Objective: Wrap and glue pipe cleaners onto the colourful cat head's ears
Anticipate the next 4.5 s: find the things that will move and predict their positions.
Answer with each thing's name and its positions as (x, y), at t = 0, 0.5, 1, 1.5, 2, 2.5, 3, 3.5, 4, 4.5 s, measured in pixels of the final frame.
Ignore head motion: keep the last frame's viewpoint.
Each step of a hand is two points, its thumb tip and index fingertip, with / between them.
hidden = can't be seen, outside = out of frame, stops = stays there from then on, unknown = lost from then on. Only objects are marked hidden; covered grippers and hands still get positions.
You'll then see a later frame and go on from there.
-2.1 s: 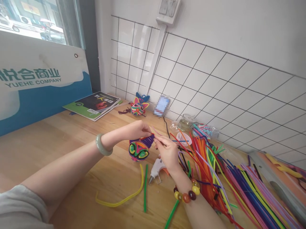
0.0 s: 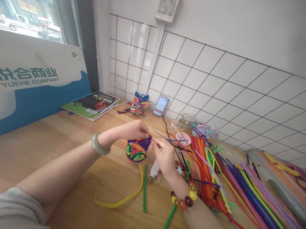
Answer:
long red pipe cleaner: (183, 150) (183, 150) (184, 150) (184, 151) (182, 151) (181, 150) (181, 151) (181, 150) (182, 151) (174, 138)
left hand: (148, 137)/(148, 140) (149, 137)/(149, 139) (150, 137)/(150, 139) (150, 136)/(151, 139) (150, 136)/(151, 139) (148, 126)/(146, 131) (147, 126)/(143, 132) (150, 136)/(147, 140) (152, 138)/(148, 141) (148, 132)/(144, 135)
right hand: (154, 141)/(149, 138) (155, 141)/(151, 137) (156, 141)/(151, 137) (156, 141)/(152, 136) (156, 141)/(152, 137) (157, 140)/(154, 136) (158, 138)/(156, 135) (157, 139)/(153, 135) (156, 140)/(152, 136) (172, 138)/(170, 134)

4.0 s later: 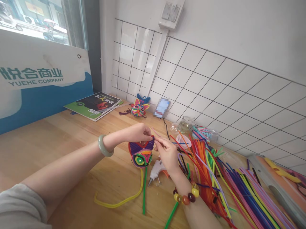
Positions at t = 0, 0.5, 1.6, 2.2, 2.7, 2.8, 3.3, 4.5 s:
purple pipe-cleaner cat head: (141, 154) (140, 149) (138, 146) stops
white hot glue gun: (157, 169) (157, 169) (157, 169) (156, 167) (160, 145) (166, 137) (165, 131) (166, 132)
long red pipe cleaner: (185, 152) (176, 140) (169, 143) (156, 142) (156, 142) (156, 142) (156, 142) hidden
left hand: (153, 139)/(149, 142) (149, 134)/(146, 137) (146, 133)/(143, 135) stops
right hand: (157, 141)/(153, 138) (172, 140)/(171, 136) (172, 146)/(169, 145) (165, 172)/(169, 168) (171, 152)/(170, 154) (177, 140)/(173, 147) (172, 136)/(168, 139) (168, 138)/(166, 145)

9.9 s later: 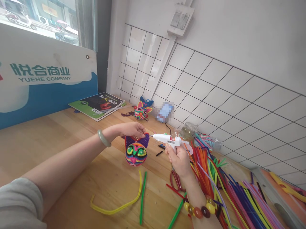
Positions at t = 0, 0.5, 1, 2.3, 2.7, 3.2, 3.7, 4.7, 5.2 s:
purple pipe-cleaner cat head: (136, 151) (136, 150) (136, 150) (136, 150) (136, 150) (136, 152) (139, 164) (142, 159) (141, 160)
white hot glue gun: (168, 140) (169, 140) (169, 140) (169, 141) (169, 141) (177, 139) (159, 154) (158, 147) (158, 147)
long red pipe cleaner: hidden hidden hidden hidden hidden (165, 143) (165, 143) (190, 151) (174, 177)
left hand: (146, 138)/(145, 137) (146, 138)/(145, 137) (146, 139)/(145, 137) (147, 139)/(146, 137) (146, 138)/(146, 137) (145, 139)/(144, 138) (152, 150)/(151, 150) (148, 145)/(148, 144) (149, 146)/(148, 144)
right hand: (168, 145)/(166, 149) (169, 145)/(166, 148) (168, 145)/(165, 148) (168, 145)/(166, 148) (168, 146)/(166, 150) (178, 139)/(174, 142) (159, 148)/(157, 156) (189, 144)/(187, 140) (168, 148)/(162, 142)

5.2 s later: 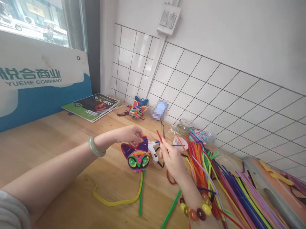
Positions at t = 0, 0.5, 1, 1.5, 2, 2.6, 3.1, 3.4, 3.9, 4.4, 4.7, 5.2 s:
long red pipe cleaner: (167, 169) (176, 169) (174, 167) stops
right hand: (163, 144)/(157, 138) (155, 148)/(151, 141) (153, 150)/(149, 143) stops

